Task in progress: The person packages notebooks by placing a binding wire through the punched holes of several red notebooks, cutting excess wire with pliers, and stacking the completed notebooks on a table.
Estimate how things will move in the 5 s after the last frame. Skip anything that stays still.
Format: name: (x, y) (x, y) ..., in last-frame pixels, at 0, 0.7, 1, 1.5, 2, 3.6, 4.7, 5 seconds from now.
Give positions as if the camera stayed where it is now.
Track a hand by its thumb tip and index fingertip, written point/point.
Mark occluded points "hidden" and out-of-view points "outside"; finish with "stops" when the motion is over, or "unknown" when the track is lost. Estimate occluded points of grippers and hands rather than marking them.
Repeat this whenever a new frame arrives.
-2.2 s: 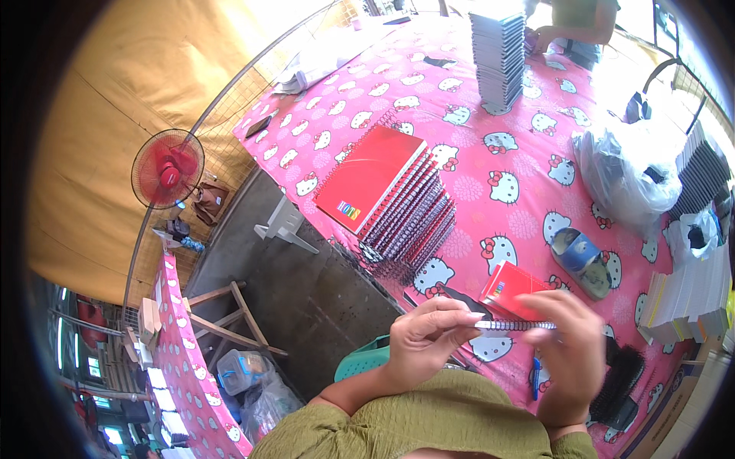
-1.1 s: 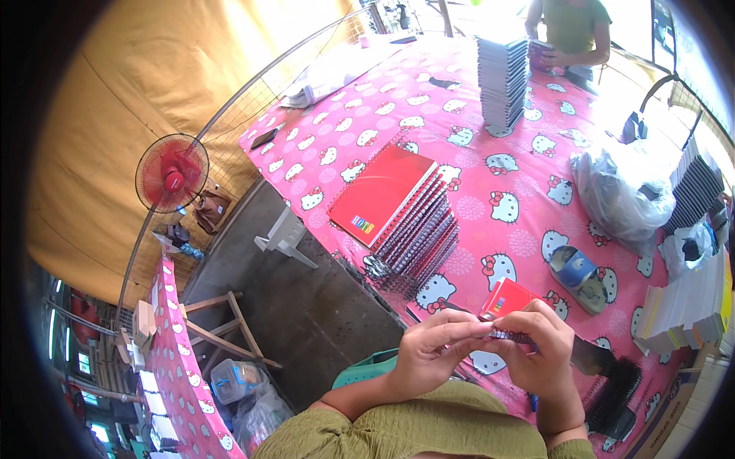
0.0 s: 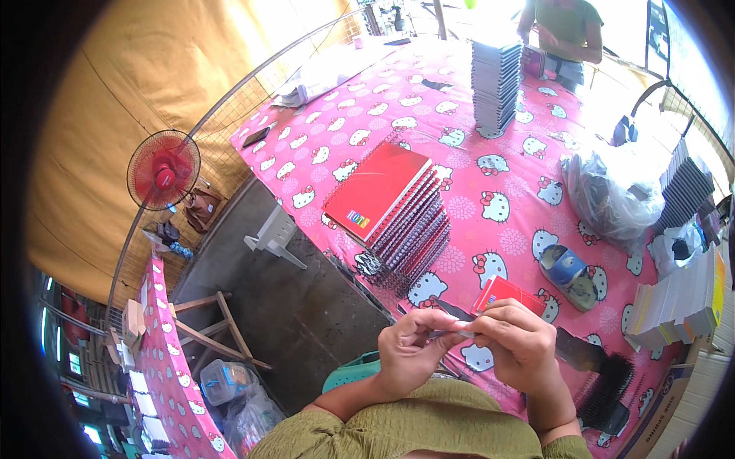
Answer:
red spiral notebook: (462, 333) (372, 186) stops
red spiral notebook: (509, 296) (509, 296) (509, 296) (509, 296) (512, 312) (513, 293) (509, 296) (512, 300)
left hand: (459, 337)/(449, 320) (273, 202)/(312, 170) (281, 200)/(326, 190) (411, 321)/(412, 291) (485, 301)/(474, 271) (496, 297)/(497, 285) (512, 316)/(515, 309) (518, 316)/(519, 309)
right hand: (480, 334)/(476, 324) (409, 159)/(421, 137) (405, 165)/(409, 136) (534, 322)/(557, 314) (527, 323)/(548, 314) (531, 314)/(540, 303) (564, 328)/(575, 326) (597, 353)/(604, 351)

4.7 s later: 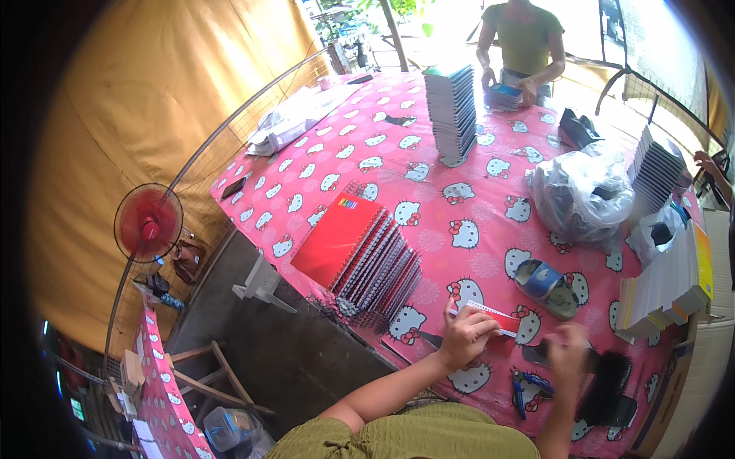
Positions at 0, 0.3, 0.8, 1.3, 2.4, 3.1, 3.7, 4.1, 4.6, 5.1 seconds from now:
red spiral notebook: (489, 317) (492, 321) (491, 323) (492, 329) (484, 334) (485, 337) (483, 339) (478, 333) stops
blue slide sandal: (546, 288) (546, 288) (546, 288) (546, 288) (546, 288) (546, 288) (538, 285) (527, 331) (526, 311) (554, 315)
black spiral binding wire: hidden hidden (530, 342) (524, 341) (514, 340) (508, 342) (530, 360) (545, 363) (522, 355) (517, 349)
left hand: (495, 336)/(497, 329) (500, 335)/(500, 328) (503, 341)/(499, 333) (507, 341)/(502, 334) (489, 344)/(491, 331) (488, 345)/(490, 335) (479, 344)/(479, 330) (481, 341)/(479, 325) (478, 337)/(475, 308) (471, 334)/(462, 306)
right hand: (551, 339)/(561, 335) (591, 355)/(599, 352) (519, 324)/(525, 324) (524, 342)/(525, 335) (508, 347)/(515, 336) (505, 344)/(513, 341) (547, 318)/(555, 298) (530, 338)/(532, 300) (527, 326)/(523, 292) (539, 323)/(541, 294)

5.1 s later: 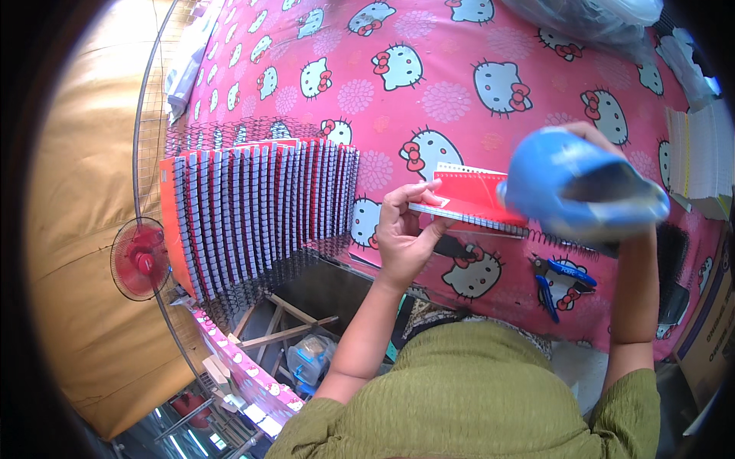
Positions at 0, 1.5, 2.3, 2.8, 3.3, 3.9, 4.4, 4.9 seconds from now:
red spiral notebook: (469, 215) (472, 208) (409, 314) (356, 364) (322, 382) (348, 415) (318, 389) (181, 313)
blue slide sandal: (580, 186) (472, 173) (584, 127) stops
black spiral binding wire: (528, 234) (498, 213) (433, 319) (357, 383) (320, 402) hidden hidden (147, 297)
left hand: (453, 222)/(422, 185) (429, 206)/(424, 189) (386, 329)/(358, 319) (334, 372)/(299, 366) (320, 384)/(284, 391) (332, 417)/(315, 429) (320, 406)/(282, 418) (189, 355)/(161, 332)
right hand: (556, 199)/(548, 140) (495, 200)/(488, 153) (413, 340)/(390, 294) (379, 419)/(363, 402) (325, 425)/(262, 412) (339, 433)/(306, 449) (331, 425)/(300, 440) (157, 286)/(133, 193)

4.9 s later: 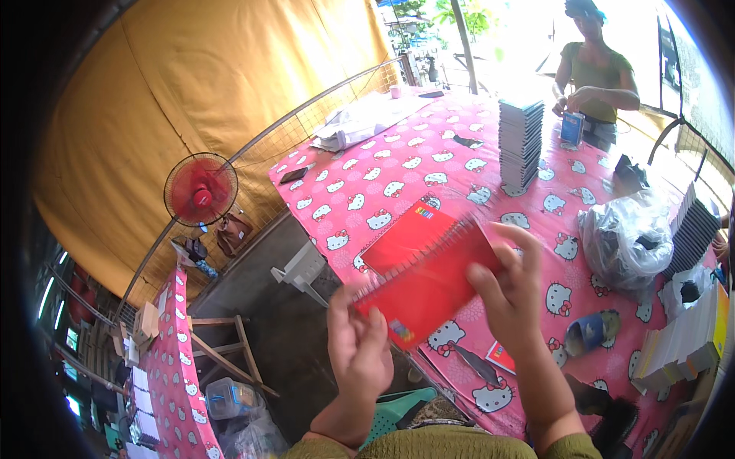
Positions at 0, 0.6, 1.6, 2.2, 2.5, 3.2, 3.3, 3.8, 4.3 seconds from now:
red spiral notebook: (430, 282) (401, 242) stops
red spiral notebook: (502, 357) (502, 357) (520, 357) (508, 358) (496, 350) (487, 343) stops
black spiral binding wire: (416, 255) (383, 223) (383, 223) (383, 223) (383, 223) hidden hidden hidden hidden
black spiral binding wire: hidden hidden hidden hidden hidden (629, 421) (594, 399) (526, 351) (515, 351)
left hand: (371, 305)/(353, 273) (345, 249)/(342, 233) (501, 356)/(512, 336) (507, 360)/(514, 354) (495, 350)/(503, 345) (491, 345)/(492, 338) stops
right hand: (469, 263)/(492, 229) (459, 240)/(470, 218) (526, 370)/(538, 357) (538, 373)/(547, 365) (583, 411)/(599, 405) (607, 412)/(616, 396) (587, 387)/(592, 372) (520, 352)/(522, 343) (511, 356)/(513, 346)

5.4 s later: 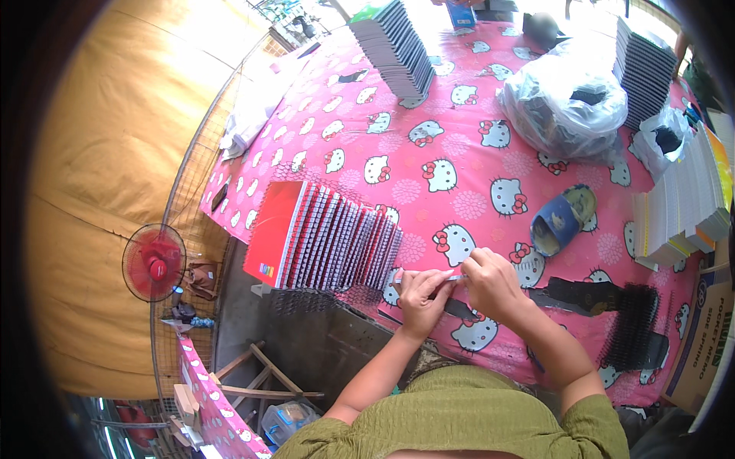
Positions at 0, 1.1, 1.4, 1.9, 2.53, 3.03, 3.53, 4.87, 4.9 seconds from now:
red spiral notebook: (439, 279) (462, 285) (464, 277) (470, 277) (462, 286) (462, 280) (453, 289) (277, 366) (277, 368)
blue slide sandal: (563, 219) (524, 242) (517, 249) (486, 253) (459, 254) (484, 218) (519, 223) stops
blue-handled pliers: (535, 340) (535, 340) (535, 340) (535, 340) (535, 340) (535, 340) (535, 340) (303, 403) (303, 403)
black spiral binding wire: (462, 277) (481, 283) (480, 283) (479, 283) (477, 283) (467, 274) (460, 285) (275, 361) (274, 362)
left hand: (452, 284)/(450, 271) (473, 289)/(468, 276) (477, 282)/(466, 256) (466, 285)/(456, 265) (436, 280)/(433, 264) (431, 282)/(433, 269) (452, 296)/(451, 278) (298, 387)/(269, 389) (299, 389)/(267, 389)
right hand: (460, 278)/(466, 272) (520, 266)/(519, 248) (519, 269)/(509, 248) (503, 267)/(497, 244) (482, 265)/(477, 244) (514, 225)/(514, 213) (470, 298)/(467, 280) (338, 403)/(299, 376) (339, 403)/(299, 376)

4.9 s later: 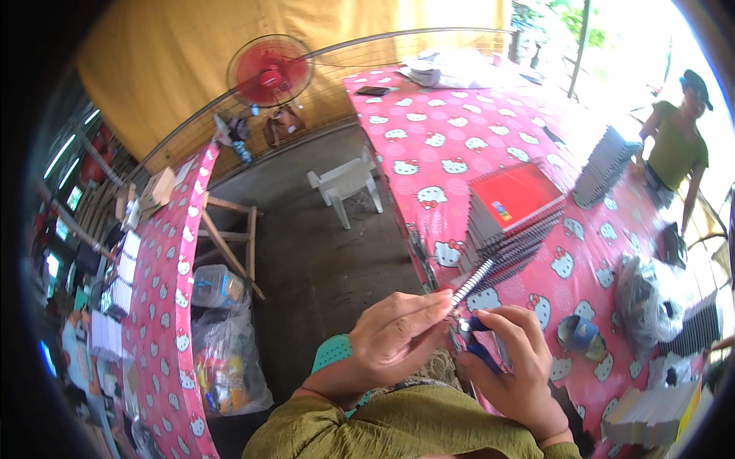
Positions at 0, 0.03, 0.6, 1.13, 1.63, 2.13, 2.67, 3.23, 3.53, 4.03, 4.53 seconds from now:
red spiral notebook: (466, 289) (466, 290) (472, 308) (482, 310) (506, 321) (488, 329) (496, 321) (549, 294) (558, 181) (514, 197) (513, 198)
blue-handled pliers: (477, 340) (475, 339) (486, 359) (510, 356) hidden hidden hidden hidden hidden hidden hidden
black spiral binding wire: (471, 283) (470, 284) (467, 305) (483, 305) (497, 304) (510, 304) (496, 298) (511, 264) (517, 247) (527, 221) (528, 220)
left hand: (441, 318)/(447, 302) (438, 319)/(445, 301) (472, 336)/(464, 326) (483, 337)/(482, 328) (494, 335)/(488, 320) (491, 267)/(490, 272) (486, 270)/(487, 271) (504, 302)/(501, 299) (466, 174)/(463, 157) (464, 170)/(476, 179) (458, 165)/(476, 175)
right hand: (463, 357)/(482, 313) (462, 358)/(480, 313) (487, 354)/(496, 329) (522, 353)/(514, 341) (501, 334)/(529, 293) (518, 337)/(518, 328) (518, 351)/(512, 335) (517, 297)/(521, 272) (578, 193)/(586, 178) (559, 180)/(556, 183) (559, 233)/(583, 223)

